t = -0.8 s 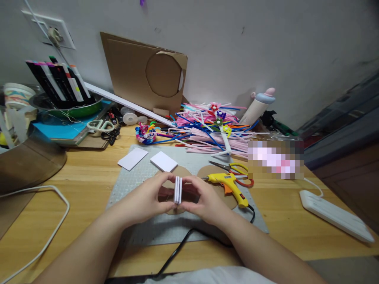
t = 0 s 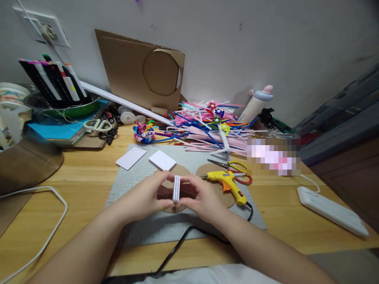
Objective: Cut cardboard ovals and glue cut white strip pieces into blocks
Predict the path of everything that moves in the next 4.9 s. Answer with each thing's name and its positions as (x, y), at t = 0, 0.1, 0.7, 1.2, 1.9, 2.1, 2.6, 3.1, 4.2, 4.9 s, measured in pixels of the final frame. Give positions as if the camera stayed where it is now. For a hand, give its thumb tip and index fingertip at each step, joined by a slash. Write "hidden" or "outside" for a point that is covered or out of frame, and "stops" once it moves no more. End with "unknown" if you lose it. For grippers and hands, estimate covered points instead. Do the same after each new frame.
left hand: (177, 205)/(181, 185) (177, 205)/(181, 185) (173, 204)/(175, 170) (169, 192)/(170, 191) (167, 192)/(175, 181) (170, 190)/(172, 164) (173, 194)/(174, 196) (166, 192)/(169, 190) (171, 176)/(171, 190) (167, 173)/(171, 180)
right hand: (175, 205)/(174, 182) (174, 205)/(175, 183) (193, 184)/(183, 181) (182, 194)/(179, 191) (183, 189)/(174, 187) (185, 194)/(178, 190) (182, 197)/(182, 199) (186, 191)/(186, 176) (189, 181)/(185, 192) (186, 189)/(186, 191)

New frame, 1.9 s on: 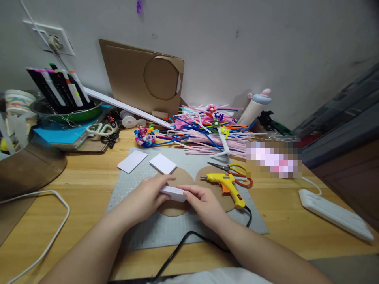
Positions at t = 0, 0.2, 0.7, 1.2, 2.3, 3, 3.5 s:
stack of white rectangular foam pieces: (174, 193) (173, 191) (178, 192) (177, 188) (179, 188) (178, 188) (183, 190)
left hand: (168, 195)/(176, 184) (171, 193)/(173, 167) (174, 197)/(175, 199) (168, 195)/(170, 193) (171, 179)/(172, 193) (168, 176)/(172, 183) (186, 205)/(186, 182)
right hand: (183, 192)/(175, 190) (186, 196)/(179, 193) (183, 200)/(182, 202) (187, 194)/(187, 179) (189, 184)/(186, 195) (186, 192)/(187, 194) (186, 193)/(186, 181)

